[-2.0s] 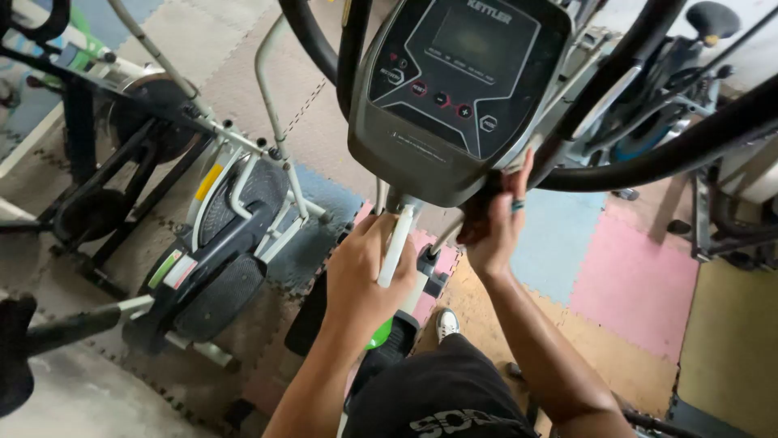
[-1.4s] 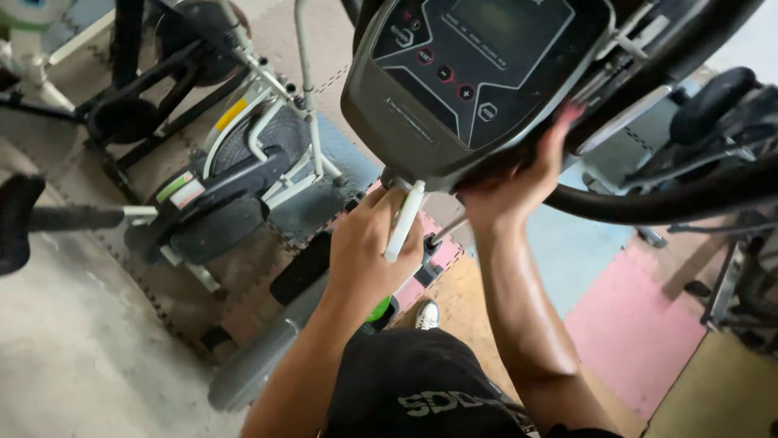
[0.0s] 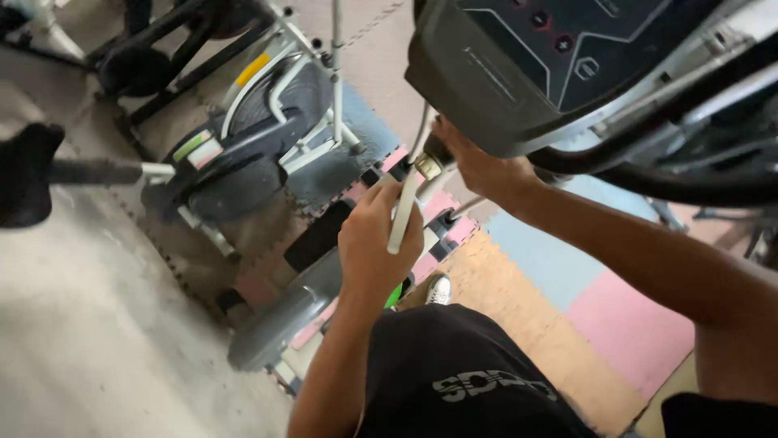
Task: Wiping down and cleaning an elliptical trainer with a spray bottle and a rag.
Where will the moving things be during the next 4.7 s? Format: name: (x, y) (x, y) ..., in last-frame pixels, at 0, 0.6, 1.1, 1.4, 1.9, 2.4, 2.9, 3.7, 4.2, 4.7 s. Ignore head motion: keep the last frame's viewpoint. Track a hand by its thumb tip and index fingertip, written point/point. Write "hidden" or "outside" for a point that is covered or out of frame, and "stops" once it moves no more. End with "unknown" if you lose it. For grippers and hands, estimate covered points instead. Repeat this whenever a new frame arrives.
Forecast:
green spray bottle with white nozzle: (397, 241) (365, 237) (367, 235) (366, 241) (369, 234) (369, 238) (375, 243) (451, 236) (490, 213) (509, 199)
red and brown rag: (442, 131) (450, 140) (448, 117) (446, 119) (441, 160) (421, 148) (419, 165) hidden hidden hidden
left hand: (411, 204)/(405, 188) (385, 205)/(384, 190) (388, 204)/(388, 189) (388, 211)/(390, 199) (391, 207)/(393, 196) (390, 211)/(392, 196) (395, 216)/(397, 199) (471, 219)/(465, 200) (508, 209)/(495, 180) (522, 189)/(514, 169)
right hand: (453, 157)/(433, 124) (417, 176)/(413, 138) (416, 165)/(431, 153) (411, 155)/(419, 155) (434, 163)/(457, 146) (481, 150)/(437, 122) (470, 150)/(420, 129) (500, 146)/(490, 131) (484, 142)/(473, 138) (509, 120)/(504, 117)

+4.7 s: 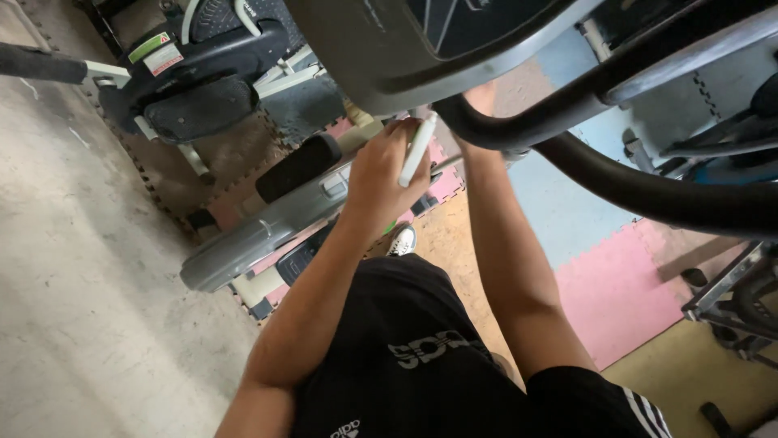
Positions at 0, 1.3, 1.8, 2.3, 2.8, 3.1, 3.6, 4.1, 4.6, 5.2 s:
green spray bottle with white nozzle: (411, 164) (400, 216) (382, 235) (420, 227) (460, 214) (465, 207) (433, 210) (425, 211) (456, 210) (584, 268)
red and brown rag: hidden (456, 122) (508, 193) (504, 175) (500, 179) (517, 205) (553, 146) (580, 147) (648, 179) (710, 215)
left hand: (428, 154)/(421, 128) (420, 203)/(421, 172) (404, 229)/(408, 203) (442, 221)/(443, 195) (479, 200)/(476, 180) (481, 197)/(476, 171) (452, 193)/(454, 168) (450, 198)/(459, 178) (485, 197)/(506, 175) (634, 249)/(653, 225)
right hand: (454, 67)/(452, 63) (454, 142)/(449, 111) (501, 199)/(511, 178) (520, 138)/(497, 157) (521, 156)/(501, 147) (519, 207)/(515, 183) (522, 158)/(525, 138) (545, 158)/(555, 141) (602, 164)/(624, 139) (664, 238)/(730, 207)

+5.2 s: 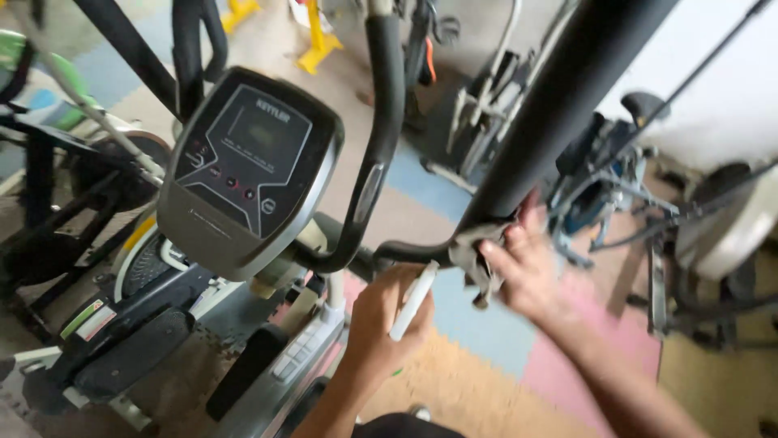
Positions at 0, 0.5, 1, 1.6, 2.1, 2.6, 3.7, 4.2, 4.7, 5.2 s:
green spray bottle with white nozzle: (406, 316) (453, 311) (438, 285) (421, 286) (422, 303) (408, 351) (278, 371) (257, 371) (253, 377) (255, 368)
red and brown rag: (486, 253) (457, 218) (458, 227) (459, 265) (437, 244) (430, 289) (342, 277) (343, 269) stops
left hand: (423, 291)/(426, 273) (466, 278)/(462, 258) (453, 262)/(445, 234) (437, 263)/(431, 241) (435, 279)/(429, 259) (411, 327)/(405, 312) (290, 350)/(288, 333) (270, 351)/(268, 334) (267, 359)/(263, 340) (269, 348)/(263, 331)
right hand: (483, 278)/(483, 244) (454, 247)/(453, 237) (451, 256)/(456, 224) (438, 276)/(482, 239) (465, 226)/(439, 222) (439, 264)/(412, 262) (346, 292)/(326, 281) (335, 284)/(331, 283) (335, 274)/(327, 267) (347, 281)/(345, 275)

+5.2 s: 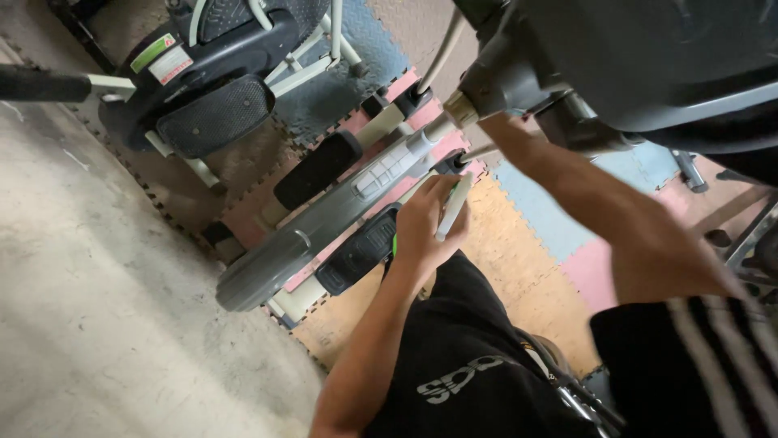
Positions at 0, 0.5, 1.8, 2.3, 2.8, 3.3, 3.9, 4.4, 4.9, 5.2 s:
green spray bottle with white nozzle: (442, 221) (446, 241) (485, 233) (468, 216) (460, 218) (461, 207) (447, 213) (447, 211) (437, 211) (434, 211)
red and brown rag: (512, 112) (508, 111) (524, 144) (536, 131) (507, 140) (494, 149) (468, 157) (476, 177) (438, 173) (438, 165)
left hand: (465, 204)/(462, 180) (467, 221)/(469, 198) (495, 213)/(488, 198) (478, 204)/(475, 190) (466, 206)/(461, 195) (463, 196)/(462, 188) (452, 198)/(450, 193) (455, 191)/(450, 192) (439, 199)/(432, 191) (438, 202)/(434, 194)
right hand: (495, 125)/(494, 115) (525, 128)/(530, 117) (531, 170)/(522, 154) (523, 136)/(523, 131) (495, 145)/(495, 138) (494, 162)/(484, 146) (466, 166)/(460, 158) (474, 185)/(462, 181) (433, 187)/(431, 170) (423, 167)/(433, 169)

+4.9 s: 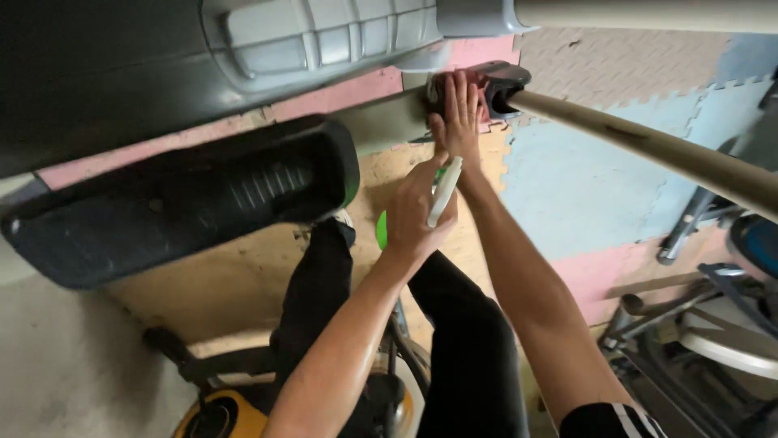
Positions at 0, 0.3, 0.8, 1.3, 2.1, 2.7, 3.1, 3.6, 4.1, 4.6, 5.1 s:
green spray bottle with white nozzle: (428, 207) (419, 197) (431, 180) (429, 173) (432, 201) (435, 203) (424, 200) (413, 195) (399, 193) (391, 188) (387, 182)
red and brown rag: (462, 97) (463, 75) (459, 79) (486, 75) (462, 113) (454, 119) (438, 124) (421, 126) (406, 130) (402, 139) (454, 125)
left hand: (447, 184)/(444, 153) (437, 182)/(439, 156) (452, 156)/(452, 142) (452, 151)/(452, 131) (448, 178)/(446, 160) (450, 187)/(454, 169) (440, 184)/(443, 167) (429, 180)/(430, 163) (419, 176)/(413, 158) (404, 172)/(403, 152) (397, 170)/(399, 152)
right hand: (433, 120)/(452, 81) (435, 59)/(449, 74) (441, 83)/(455, 69) (477, 73)/(492, 74) (449, 127)/(469, 100) (423, 133)/(458, 111) (407, 142)/(444, 117) (398, 151)/(426, 121) (391, 154)/(408, 123) (396, 156)/(403, 140) (477, 114)/(460, 87)

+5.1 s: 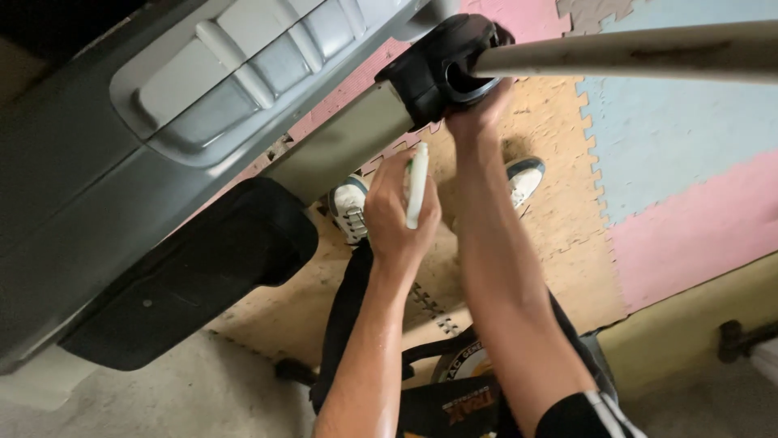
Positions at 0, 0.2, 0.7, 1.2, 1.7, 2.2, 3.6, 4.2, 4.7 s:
green spray bottle with white nozzle: (413, 195) (424, 195) (432, 198) (460, 212) (437, 200) (434, 199) (327, 250) (301, 288) (265, 308)
red and brown rag: (489, 80) (451, 116) (496, 83) (489, 94) (494, 92) (488, 99) (358, 90) (368, 102) (325, 170)
left hand: (421, 176)/(415, 153) (435, 171)/(432, 147) (446, 174)/(443, 154) (478, 195)/(477, 167) (449, 180)/(443, 152) (446, 178)/(438, 152) (328, 232)/(310, 210) (292, 269)/(274, 255) (255, 297)/(241, 278)
right hand: (515, 54)/(480, 29) (488, 80)/(454, 66) (459, 94)/(462, 74) (446, 88)/(458, 67) (453, 113)/(443, 93) (462, 130)/(438, 119) (319, 103)/(351, 119) (357, 126)/(338, 99) (359, 193)/(313, 193)

